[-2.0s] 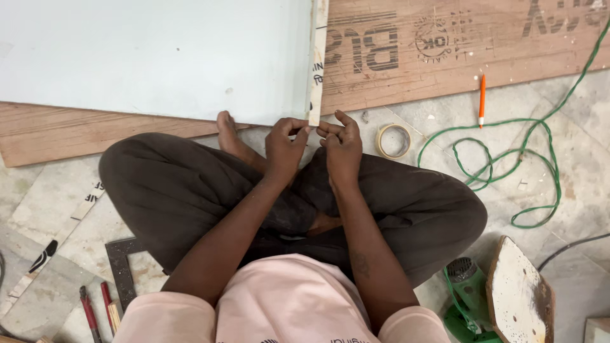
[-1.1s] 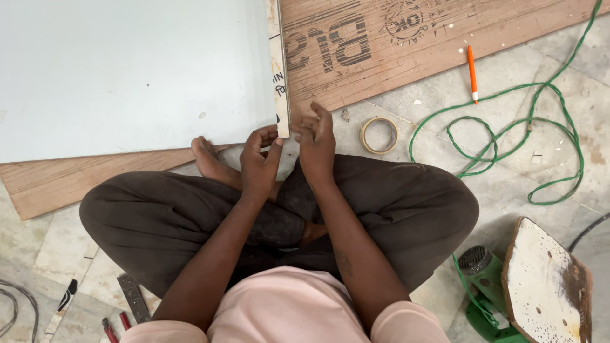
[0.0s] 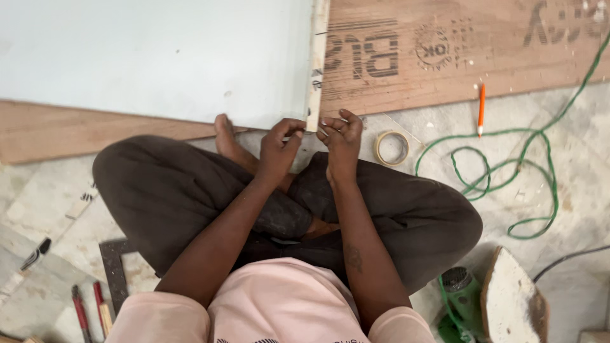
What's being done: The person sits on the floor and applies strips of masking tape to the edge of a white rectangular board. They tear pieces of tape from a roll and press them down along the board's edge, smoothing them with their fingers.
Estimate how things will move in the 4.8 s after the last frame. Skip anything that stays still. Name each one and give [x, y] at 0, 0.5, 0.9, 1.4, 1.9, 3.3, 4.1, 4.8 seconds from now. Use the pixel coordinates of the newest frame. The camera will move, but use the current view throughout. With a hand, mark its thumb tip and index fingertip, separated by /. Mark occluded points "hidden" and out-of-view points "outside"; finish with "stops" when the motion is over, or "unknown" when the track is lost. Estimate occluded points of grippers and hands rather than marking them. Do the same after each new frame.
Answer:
left hand: [301, 134]/[304, 126] [297, 137]/[301, 126] [294, 137]/[297, 117] [303, 133]/[305, 117] [307, 138]/[306, 121] [304, 141]/[302, 126] [337, 78]/[318, 59] [328, 54]/[321, 43]
right hand: [330, 132]/[340, 111] [327, 127]/[346, 106] [324, 129]/[342, 109] [329, 144]/[347, 122] [377, 106]/[393, 93] [369, 119]/[371, 94] [356, 92]/[359, 89] [344, 82]/[361, 40]

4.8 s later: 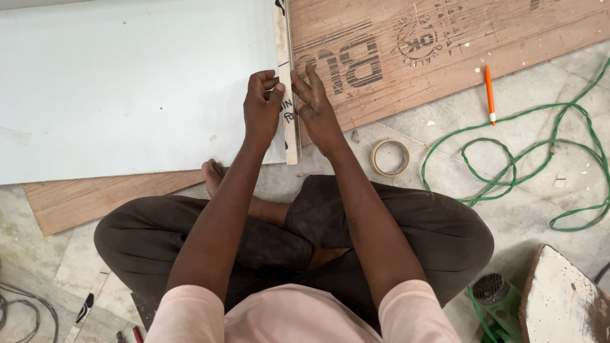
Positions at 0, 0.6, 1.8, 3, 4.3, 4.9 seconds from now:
left hand: [280, 86]/[273, 75] [280, 88]/[270, 75] [293, 123]/[283, 101] [294, 125]/[277, 99] [290, 114]/[271, 96] [281, 28]/[265, 22]
right hand: [303, 110]/[310, 64] [316, 111]/[313, 79] [312, 117]/[317, 73] [327, 145]/[323, 128] [281, 149]/[306, 122] [277, 152]/[301, 126]

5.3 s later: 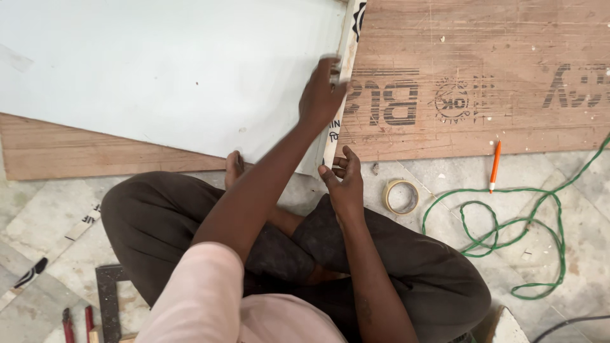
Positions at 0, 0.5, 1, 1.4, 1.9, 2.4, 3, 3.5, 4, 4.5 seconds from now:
left hand: [349, 82]/[337, 61] [351, 53]/[337, 40] [348, 76]/[331, 57] [344, 97]/[332, 80] [359, 2]/[348, 9] [353, 43]/[340, 29] [350, 54]/[332, 34] outside [356, 58]/[337, 44] [333, 113]/[322, 74]
right hand: [319, 166]/[344, 147] [319, 165]/[343, 144] [321, 162]/[344, 145] [322, 164]/[345, 146] [321, 163]/[344, 144] [322, 164]/[345, 145] [321, 170]/[344, 152] [320, 161]/[343, 144] [325, 165]/[348, 147] [367, 127]/[366, 111]

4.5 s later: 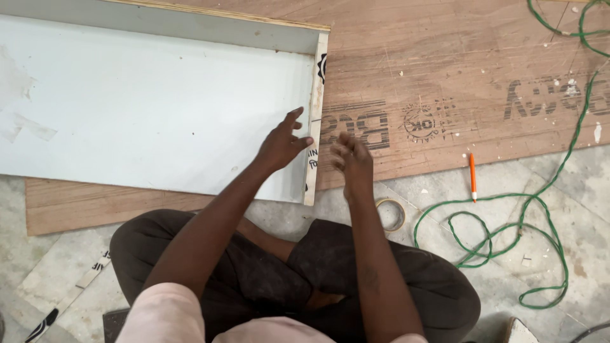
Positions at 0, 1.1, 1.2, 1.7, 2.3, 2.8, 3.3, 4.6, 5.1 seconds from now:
left hand: [311, 142]/[297, 110] [326, 140]/[308, 106] [326, 141]/[307, 106] [323, 136]/[303, 101] [322, 133]/[301, 99] [319, 135]/[299, 103] [316, 170]/[299, 141] [312, 153]/[286, 118] [305, 207]/[290, 163]
right hand: [344, 151]/[342, 137] [344, 100]/[337, 83] [346, 107]/[335, 89] [403, 155]/[382, 135] [397, 187]/[379, 160] [394, 189]/[379, 163] [350, 165]/[357, 178] [342, 153]/[342, 167] [346, 162]/[356, 166]

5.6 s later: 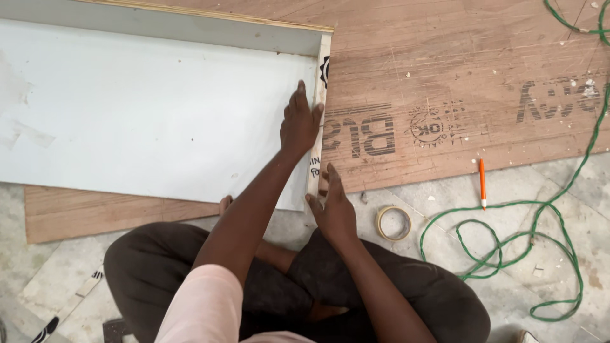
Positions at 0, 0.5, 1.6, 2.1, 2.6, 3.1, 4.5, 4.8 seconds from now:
left hand: [322, 107]/[300, 82] [323, 37]/[311, 49] [320, 166]/[325, 129] [333, 133]/[330, 95] [300, 268]/[323, 228] [284, 269]/[298, 258] [294, 200]/[289, 182] [285, 222]/[301, 195]
right hand: [307, 195]/[333, 163] [307, 193]/[330, 161] [309, 194]/[335, 164] [335, 178]/[349, 159] [356, 166]/[367, 151] [351, 172]/[358, 155] [341, 172]/[332, 176] [324, 225]/[297, 212]

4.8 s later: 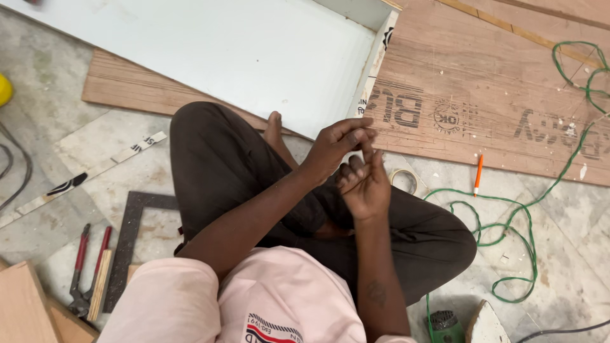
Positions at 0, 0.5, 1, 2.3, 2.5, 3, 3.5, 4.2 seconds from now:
left hand: [361, 131]/[371, 120] [373, 148]/[374, 174] [382, 187]/[396, 187] [385, 127]/[382, 124] [384, 129]/[383, 127] [379, 118]/[377, 121] [387, 118]/[384, 125] [397, 131]/[403, 137]
right hand: [382, 150]/[361, 135] [351, 203]/[361, 166] [397, 216]/[385, 190] [397, 143]/[387, 140] [399, 145]/[387, 141] [397, 146]/[387, 145] [400, 146]/[394, 140] [401, 144]/[421, 141]

